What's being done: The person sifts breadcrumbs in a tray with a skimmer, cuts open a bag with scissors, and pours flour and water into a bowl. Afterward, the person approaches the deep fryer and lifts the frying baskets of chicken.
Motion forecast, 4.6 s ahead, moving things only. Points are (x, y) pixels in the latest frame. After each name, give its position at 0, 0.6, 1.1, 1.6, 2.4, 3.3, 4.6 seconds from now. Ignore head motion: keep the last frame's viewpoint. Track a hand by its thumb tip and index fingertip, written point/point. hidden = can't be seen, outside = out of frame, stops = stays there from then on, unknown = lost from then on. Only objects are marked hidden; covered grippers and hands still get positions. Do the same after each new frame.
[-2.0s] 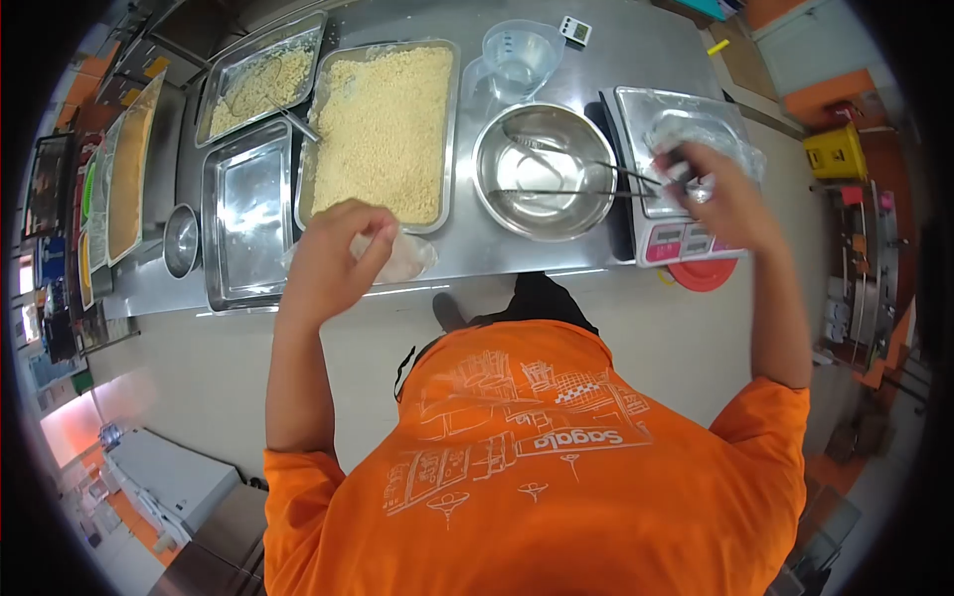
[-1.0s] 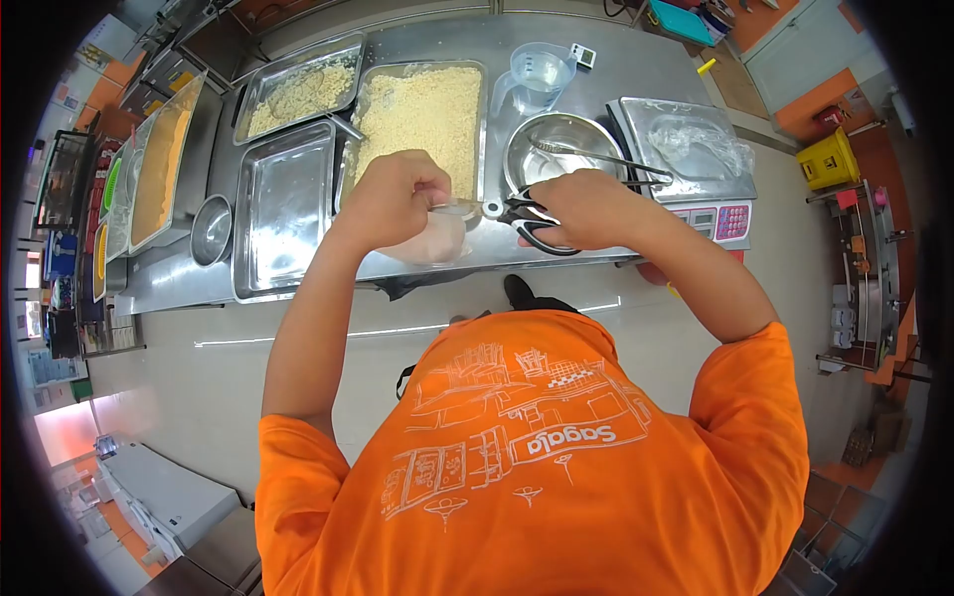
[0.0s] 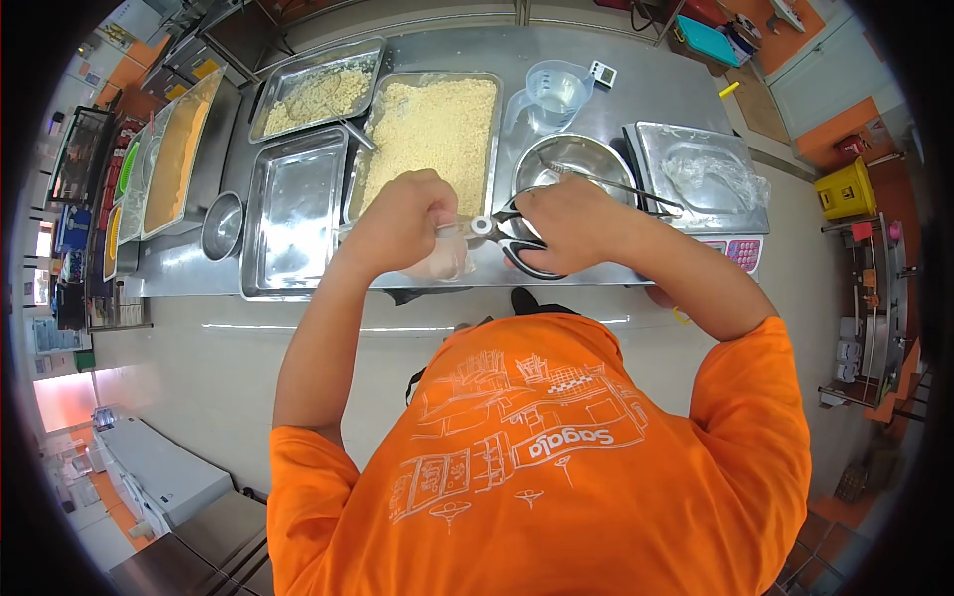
black-handled scissors: (493, 228) (499, 231) (490, 226) (481, 223) (464, 220) (457, 223) (448, 219)
left hand: (429, 217)/(442, 214) (428, 223)/(443, 220) (428, 221)/(436, 217) (429, 215)/(430, 213) (417, 198)/(414, 200) (410, 204)/(405, 205) (402, 201)/(398, 205)
right hand: (530, 251)/(545, 219) (541, 250)/(553, 222) (531, 250)/(546, 220) (523, 243)/(538, 213) (505, 239)/(519, 209) (501, 240)/(512, 209) (491, 230)/(507, 207)

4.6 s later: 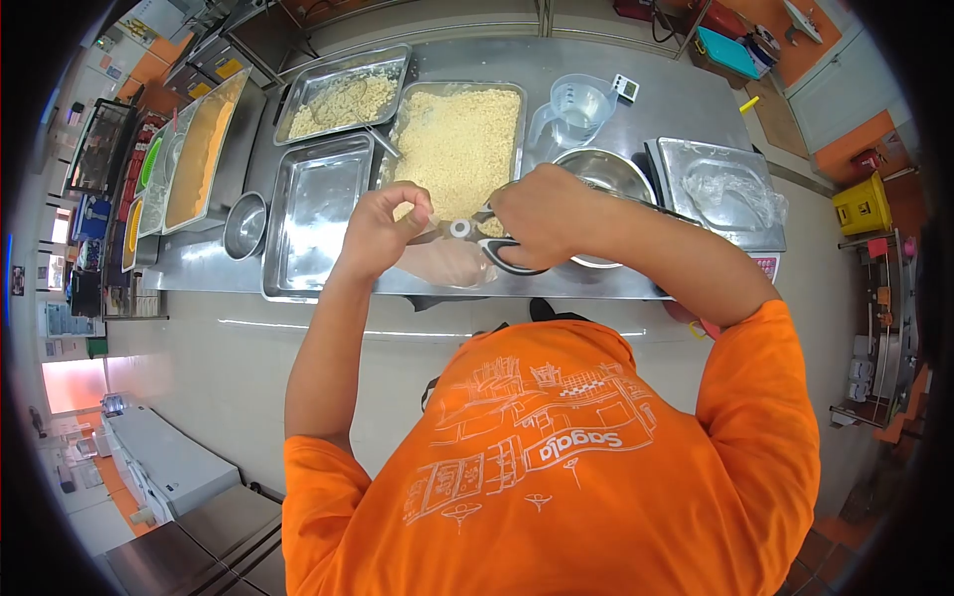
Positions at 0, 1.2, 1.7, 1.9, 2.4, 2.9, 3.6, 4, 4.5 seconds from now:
black-handled scissors: (473, 231) (540, 183) (706, 193) (749, 190) (737, 197) stops
clear plastic bag of flour: (441, 262) (432, 260) (432, 260) (434, 259) (445, 262) (555, 255) (647, 231) (667, 188) (645, 174)
left hand: (429, 211)/(425, 215) (359, 189)/(350, 175) (375, 281)/(374, 266) (405, 287)/(391, 261) (399, 249)/(408, 243) (517, 178)/(528, 188) (628, 146)/(620, 176) (619, 115)/(617, 155) (607, 124)/(597, 153)
right hand: (514, 244)/(531, 221) (568, 230)/(586, 205) (695, 226)/(711, 237) (735, 216)/(753, 226) (623, 251)/(625, 230) (574, 309)/(556, 278) (687, 246)/(653, 243) (695, 229)/(703, 195) (675, 194)/(686, 177)

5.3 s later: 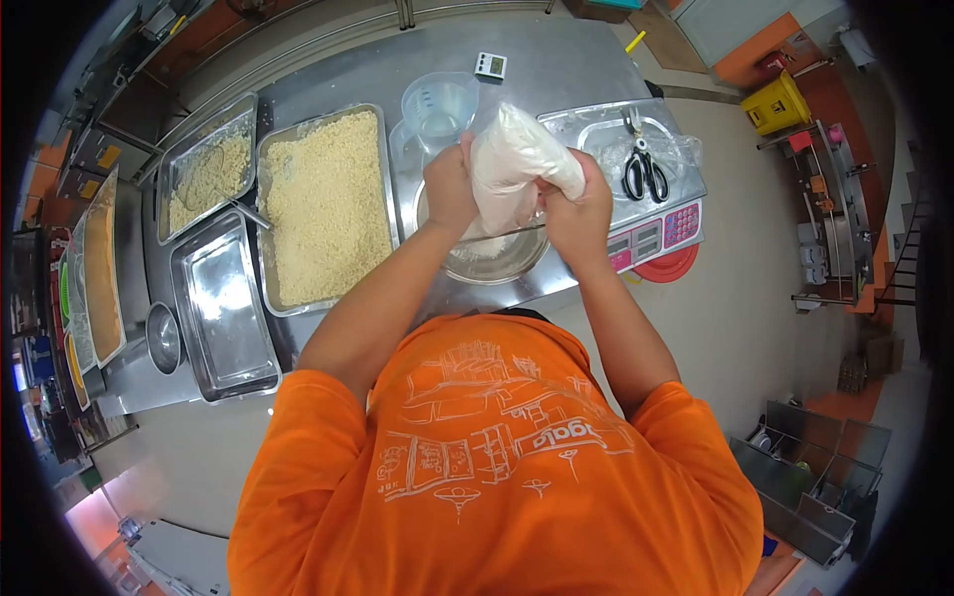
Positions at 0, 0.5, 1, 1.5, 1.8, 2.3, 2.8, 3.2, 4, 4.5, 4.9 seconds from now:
clear plastic bag of flour: (514, 164) (507, 161) (503, 156) (503, 151) (507, 154) (521, 129) stops
left hand: (472, 135)/(472, 165) (459, 128)/(467, 163) (457, 127)/(476, 155) (467, 125)/(484, 148) (460, 125)/(488, 145) (460, 127)/(471, 161) (460, 126)/(474, 158) (459, 122)/(467, 158) (461, 120)/(465, 156) (469, 129)/(482, 160) (466, 127)/(474, 160)
right hand: (543, 179)/(557, 158) (536, 173)/(549, 152) (529, 165)/(543, 143) (524, 156)/(546, 134) (528, 163)/(547, 141) (572, 132)/(544, 136) (558, 129)/(523, 143) (574, 129)/(539, 136) (575, 126)/(539, 133) (567, 137)/(532, 149) (574, 133)/(536, 132)

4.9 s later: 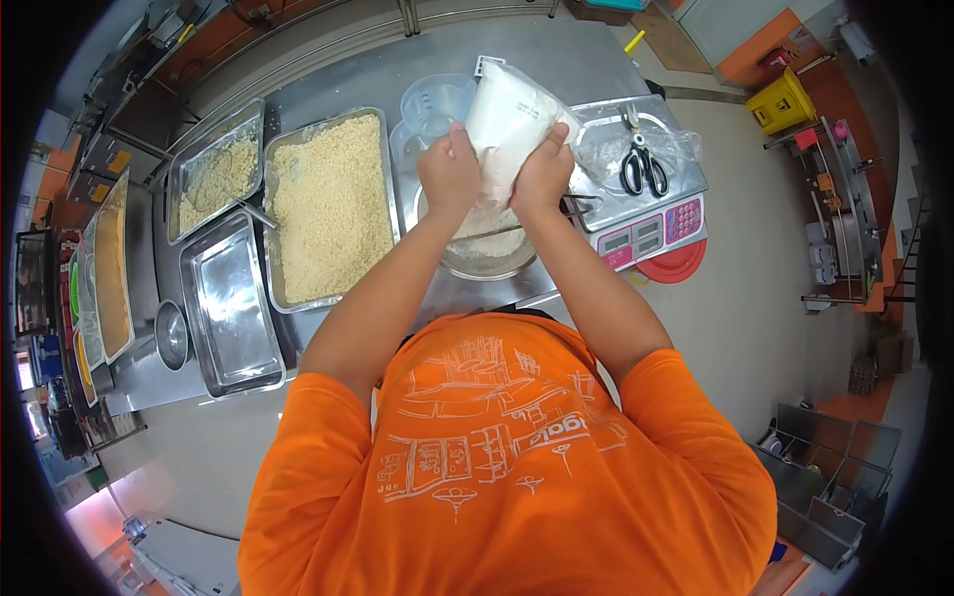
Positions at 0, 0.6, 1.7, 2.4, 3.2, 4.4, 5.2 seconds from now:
clear plastic bag of flour: (511, 127) (524, 121) (529, 125) (525, 119) (529, 115) (532, 89) (536, 79)
left hand: (459, 124)/(469, 157) (479, 121)/(487, 147) (505, 152)/(501, 133) (494, 160)/(499, 139) (512, 113)/(508, 116) (517, 65)/(515, 62) (500, 56)/(490, 65)
right hand: (566, 127)/(530, 128) (574, 125)/(538, 125) (568, 131)/(541, 116) (583, 116)/(553, 109) (555, 85)/(539, 81) (575, 74)/(563, 65) (609, 83)/(615, 67)

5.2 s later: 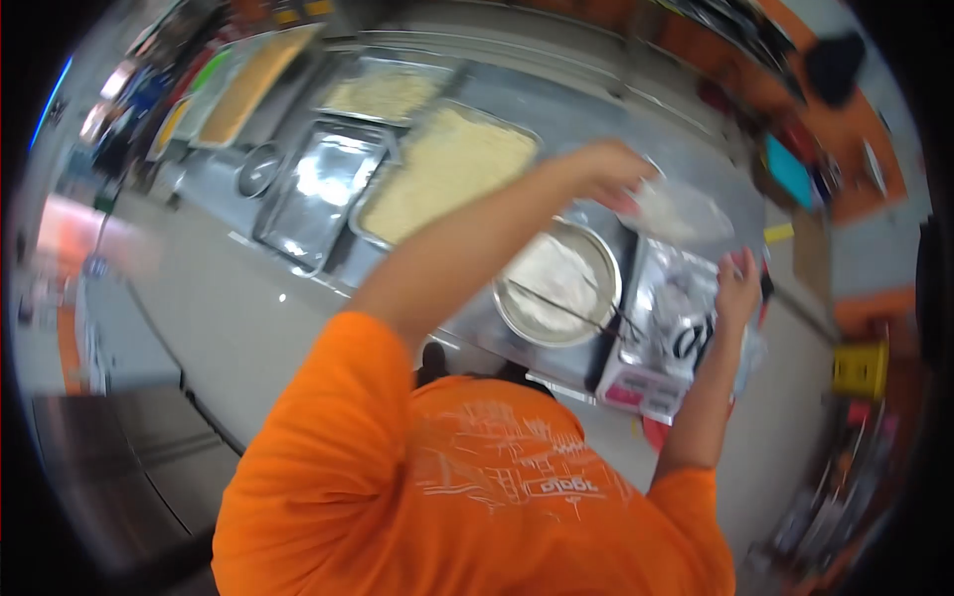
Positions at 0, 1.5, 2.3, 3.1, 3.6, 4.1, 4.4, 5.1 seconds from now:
clear plastic measuring jug: hidden (575, 147) (557, 329) (536, 353) (530, 356) (530, 361) stops
left hand: (656, 177)/(646, 177) (337, 443)/(342, 444) (333, 383)/(335, 387) (337, 404)/(340, 406) stops
right hand: (727, 258)/(742, 248) (585, 158)/(568, 180) (581, 361)/(562, 409) (556, 375)/(548, 414) (556, 369)/(546, 413) (560, 370)/(548, 419) (567, 369)/(554, 419) (572, 367)/(559, 419)

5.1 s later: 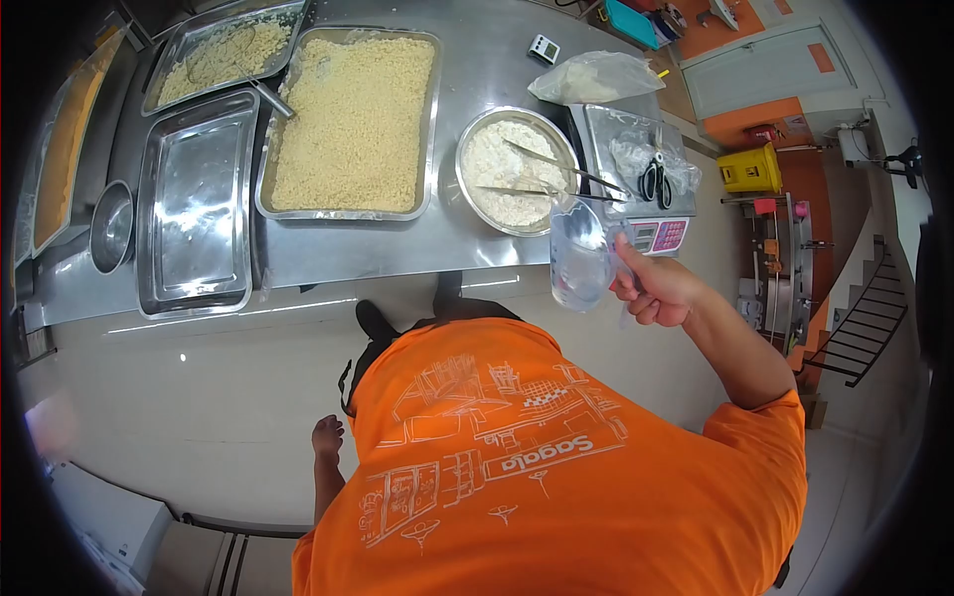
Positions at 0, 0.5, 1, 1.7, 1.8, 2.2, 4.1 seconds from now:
clear plastic measuring jug: (584, 252) (585, 252) (592, 234) (513, 43) (515, 45) (500, 52) hidden
left hand: (333, 416)/(337, 416) (329, 408)/(332, 408) (321, 403)/(325, 402) (387, 460)/(381, 457) (408, 477)/(399, 474) (386, 505)/(379, 503) (41, 385)/(42, 385)
right hand: (620, 233)/(633, 283) (625, 229)/(637, 281) (632, 237)/(645, 287) (520, 52)/(506, 69) (519, 48)/(499, 64) (520, 52)/(511, 55) unknown

